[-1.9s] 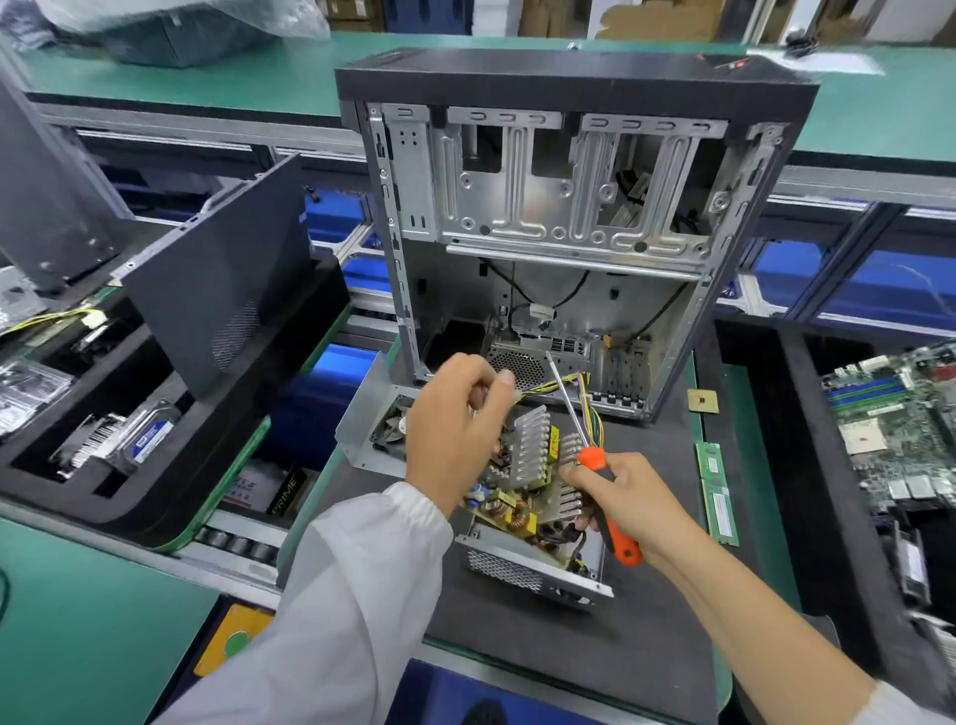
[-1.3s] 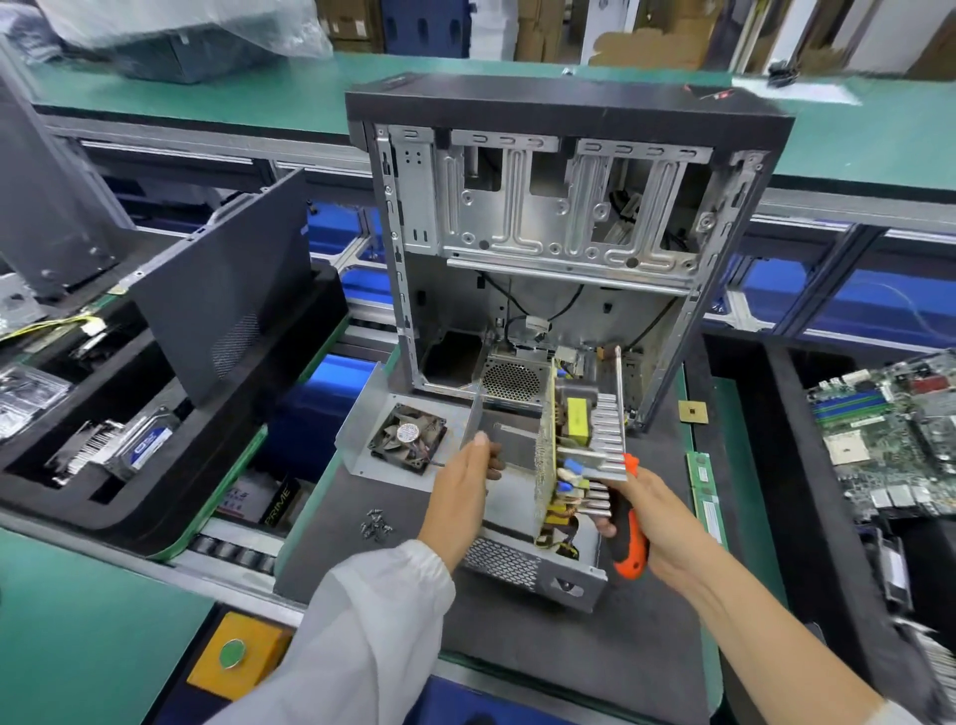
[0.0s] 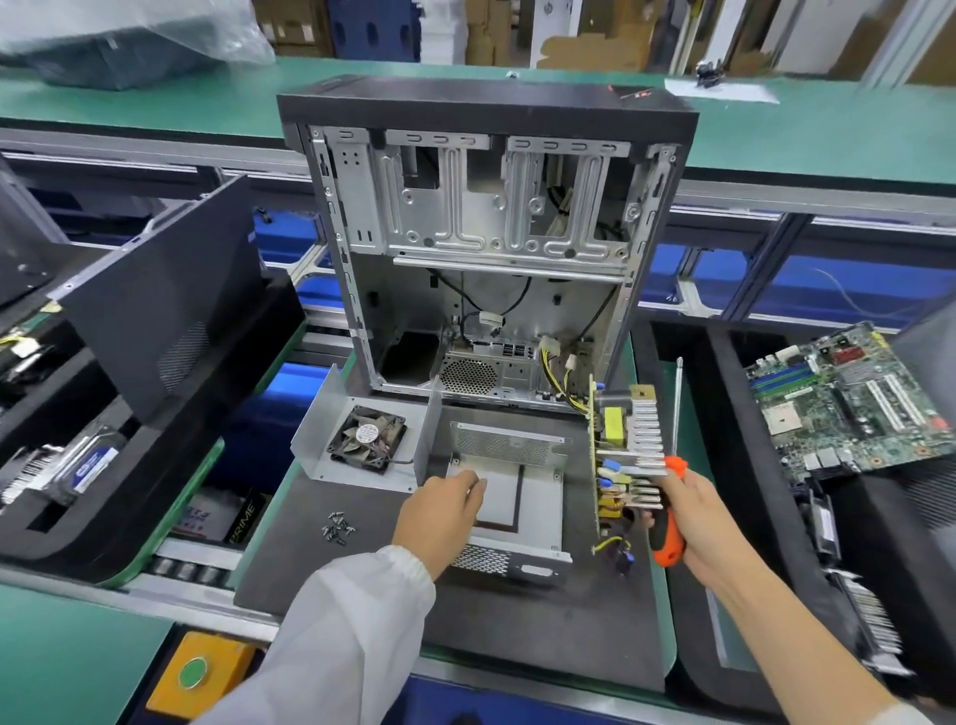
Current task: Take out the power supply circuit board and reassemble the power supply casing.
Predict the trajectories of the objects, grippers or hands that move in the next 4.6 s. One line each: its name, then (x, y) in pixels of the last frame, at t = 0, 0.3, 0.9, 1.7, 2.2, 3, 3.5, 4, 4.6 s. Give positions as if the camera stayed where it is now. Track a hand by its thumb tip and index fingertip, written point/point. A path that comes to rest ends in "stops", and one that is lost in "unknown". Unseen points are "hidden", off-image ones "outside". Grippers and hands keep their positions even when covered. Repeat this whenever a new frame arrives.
orange and black screwdriver: (674, 468) (674, 483) (738, 459) (746, 422) (670, 473) (545, 550) (563, 535) (645, 433) (714, 475)
yellow power supply circuit board with wires: (620, 463) (611, 480) (657, 458) (646, 437) (604, 504) (507, 580) (508, 569) (515, 568) (520, 569)
open metal power supply base: (505, 501) (508, 504) (529, 462) (521, 467) (510, 451) stops
left hand: (479, 474)/(474, 495) (542, 588)/(524, 556) (481, 506)/(513, 503) (461, 443)/(465, 457) (462, 420)/(485, 424) (479, 517)/(463, 529) (477, 504)/(455, 525) (515, 494)/(491, 501) (503, 493)/(490, 509)
right hand: (641, 465)/(627, 476) (646, 481)/(649, 512) (698, 458)/(701, 483) (691, 423)/(703, 451) (643, 484)/(678, 515) (532, 561)/(557, 592) (533, 529)/(551, 568) (607, 426)/(619, 449) (674, 477)/(676, 472)

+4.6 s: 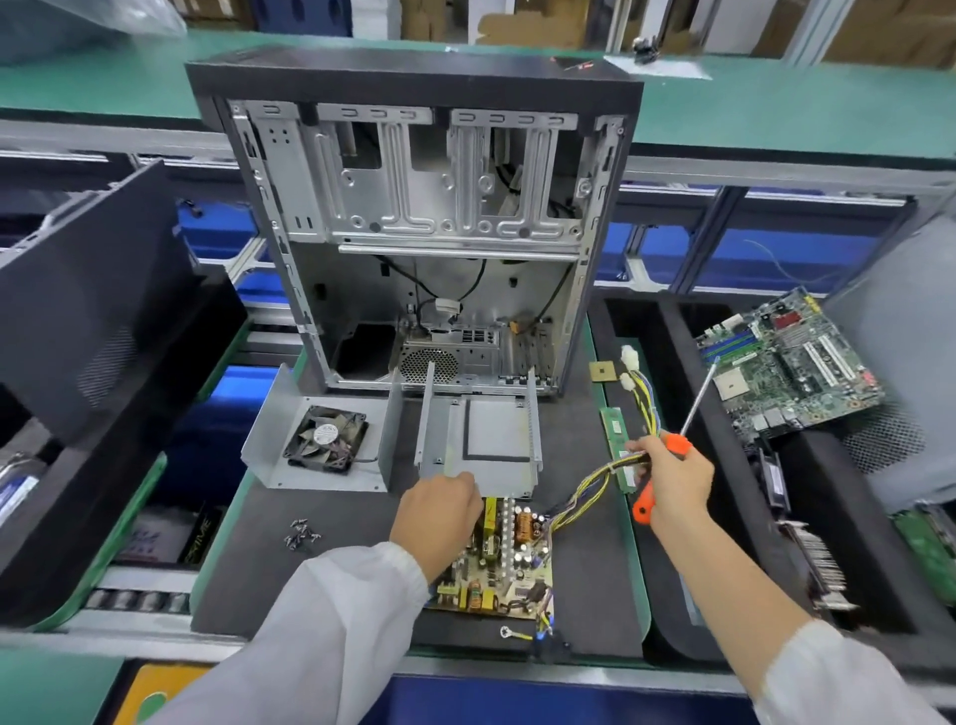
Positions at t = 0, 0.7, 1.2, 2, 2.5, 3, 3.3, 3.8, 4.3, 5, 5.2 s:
orange and black screwdriver: (675, 444) (648, 453) (556, 434) (173, 682) (175, 681) (151, 698) (156, 658) (419, 630) (909, 590) outside outside
left hand: (473, 482)/(461, 500) (462, 480)/(455, 508) (480, 415)/(476, 438) (85, 704)/(84, 721) (140, 724)/outside (111, 700)/outside (99, 660)/(114, 680) (339, 561)/(419, 608) (838, 503)/(911, 563) outside outside
right hand: (638, 449)/(640, 445) (614, 447)/(616, 453) (527, 447)/(532, 457) outside (146, 705)/(166, 713) (127, 717)/outside (112, 687)/(148, 680) (413, 640)/(441, 601) (907, 595)/(921, 569) outside outside

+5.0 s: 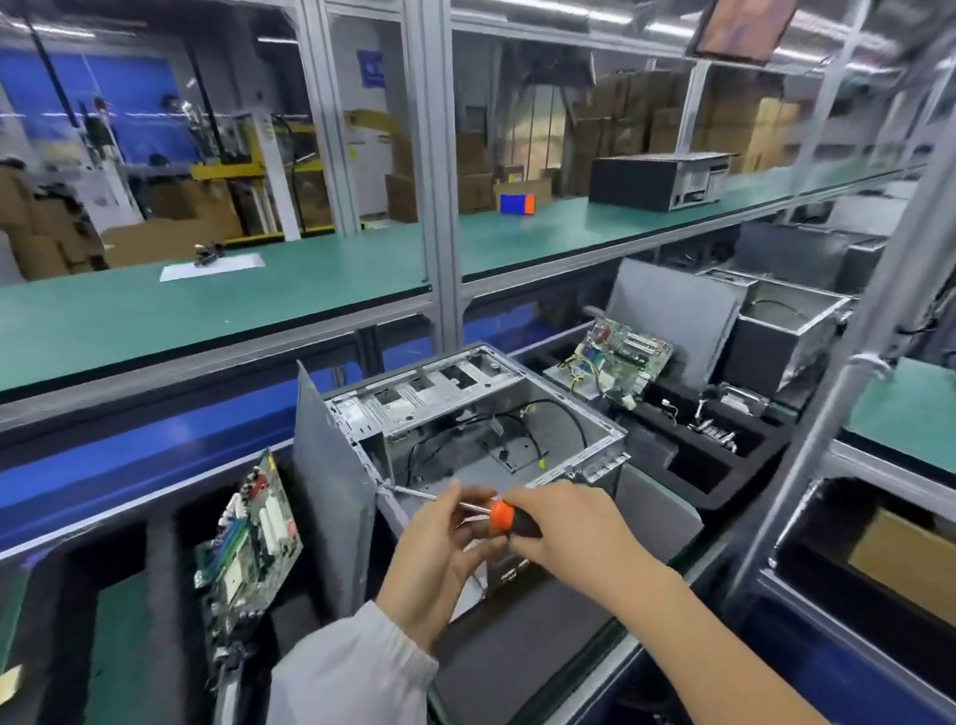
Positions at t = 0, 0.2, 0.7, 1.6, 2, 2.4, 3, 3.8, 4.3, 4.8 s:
orange and black screwdriver: (500, 517) (531, 473) (542, 384) (524, 365) (527, 361) (552, 297) (543, 306) (539, 333) (551, 351) (555, 405)
open black computer case: (471, 448) (471, 448) (471, 448) (486, 441) (490, 429) (503, 360) (477, 323) (461, 330) (460, 335) (453, 342)
left hand: (460, 480)/(495, 499) (502, 456)/(516, 456) (447, 414)/(444, 411) (366, 461)/(351, 463) (366, 464)/(362, 456) (384, 382)/(379, 362) (369, 363)/(342, 330) (365, 393)/(338, 369) (411, 423)/(373, 440) (558, 384)/(568, 393)
right hand: (501, 527)/(491, 497) (529, 479)/(516, 443) (546, 385)/(546, 381) (523, 391)/(533, 380) (530, 382)/(535, 373) (545, 318)/(551, 311) (533, 319)/(530, 301) (530, 341)/(527, 318) (537, 350)/(536, 338) (548, 417)/(543, 412)

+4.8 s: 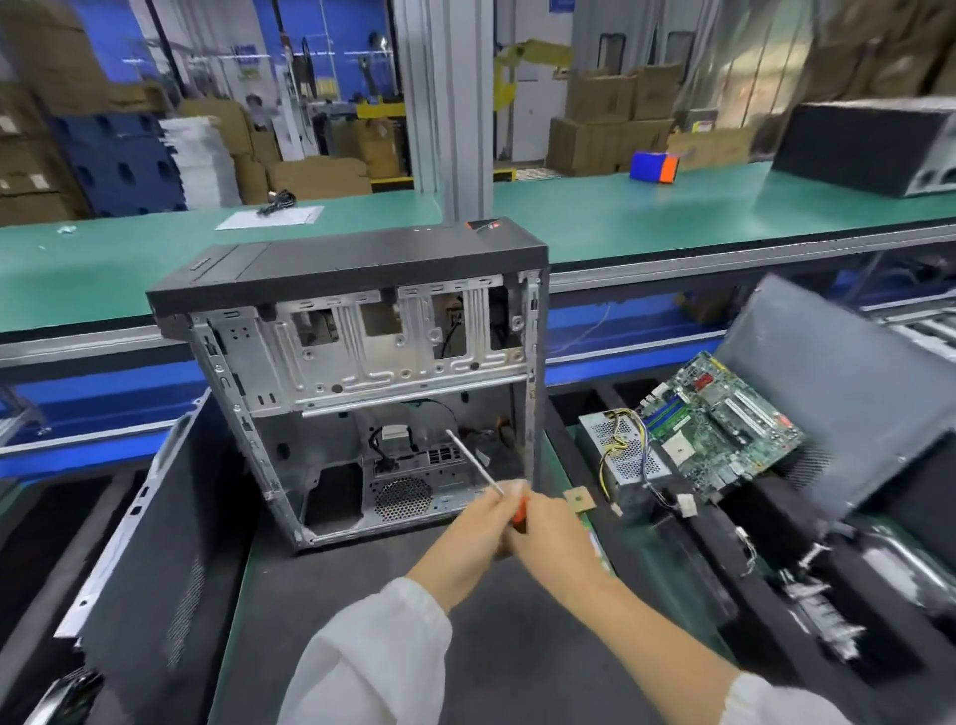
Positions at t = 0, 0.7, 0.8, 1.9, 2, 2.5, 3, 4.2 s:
orange and black screwdriver: (515, 508) (472, 519) (462, 515) (448, 508) (456, 507) (396, 549) (240, 691) outside
closed grey power supply with cables: (624, 456) (620, 449) (622, 450) (635, 456) (634, 451) (570, 542) (381, 646) (422, 662)
left hand: (520, 485)/(538, 499) (459, 487)/(493, 500) (451, 484)/(486, 499) (434, 478)/(468, 490) (441, 477)/(476, 489) (382, 511)/(421, 529) (234, 631)/(283, 653) outside
right hand: (502, 521)/(507, 506) (605, 470)/(657, 449) (606, 470)/(654, 449) (615, 474)/(673, 452) (624, 473)/(678, 444) (572, 567)/(615, 511) (449, 716)/(419, 599) (396, 682)/(377, 541)

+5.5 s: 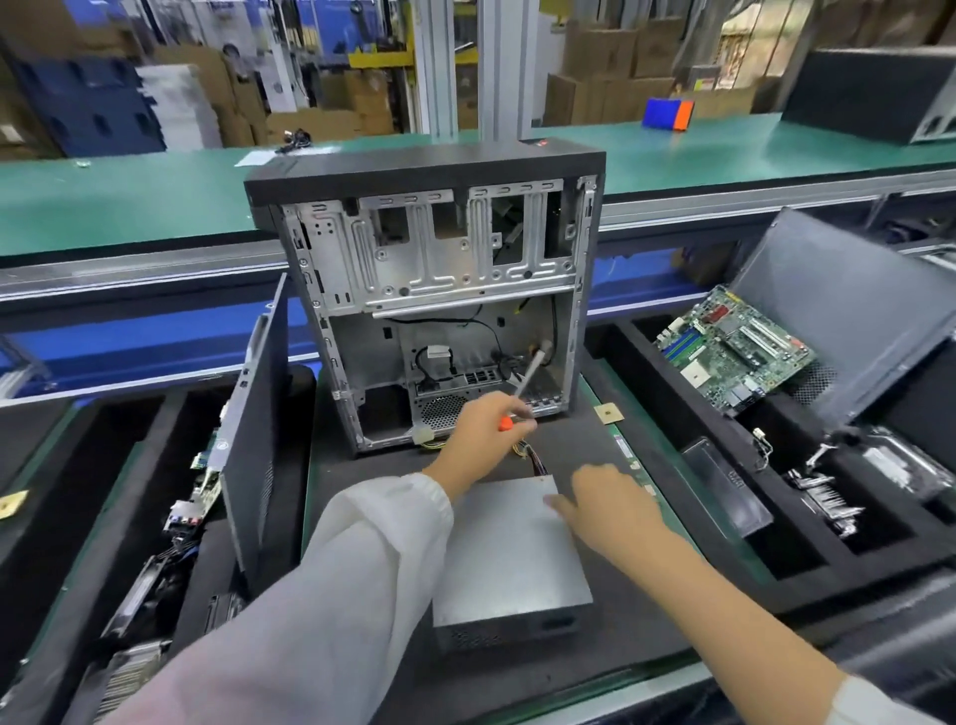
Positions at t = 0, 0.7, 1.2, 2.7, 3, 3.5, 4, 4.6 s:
orange and black screwdriver: (506, 422) (496, 401) (494, 388) (463, 404) (455, 400) (431, 407) stops
closed grey power supply with cables: (508, 556) (506, 554) (520, 509) stops
left hand: (530, 417)/(531, 414) (483, 534)/(458, 476) (473, 482)/(448, 470) (435, 479)/(451, 458) (437, 479)/(447, 453) (438, 423)/(446, 406) (443, 433)/(449, 421) (443, 426)/(450, 418)
right hand: (545, 493)/(574, 502) (533, 358)/(531, 375) (509, 335)/(521, 354) (458, 356)/(475, 354) (438, 357)/(466, 357) (403, 389)/(406, 353) (380, 359)/(454, 356) (377, 367)/(446, 356)

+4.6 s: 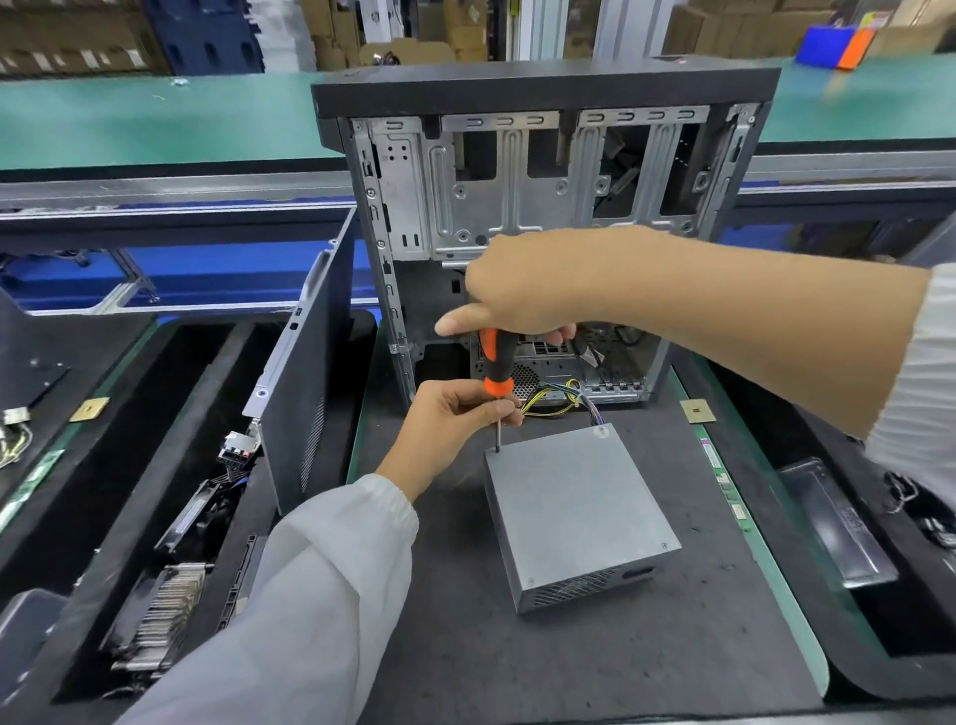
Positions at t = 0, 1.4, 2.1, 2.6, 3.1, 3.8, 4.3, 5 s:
orange and black screwdriver: (499, 383) (505, 379) (496, 377) (495, 375) (497, 373) (507, 376) (515, 376) (551, 347)
left hand: (506, 404)/(515, 396) (504, 398)/(515, 383) (505, 398)/(502, 389) (506, 402)/(508, 392) (511, 395)/(517, 382) (514, 401)/(517, 396) (524, 420)/(513, 405) (512, 435)/(503, 435)
right hand: (440, 327)/(522, 323) (512, 361)/(470, 337) (434, 359)/(494, 335) (443, 356)/(496, 318) (461, 359)/(489, 318) (479, 329)/(512, 322) (486, 336)/(524, 328) (541, 314)/(540, 310)

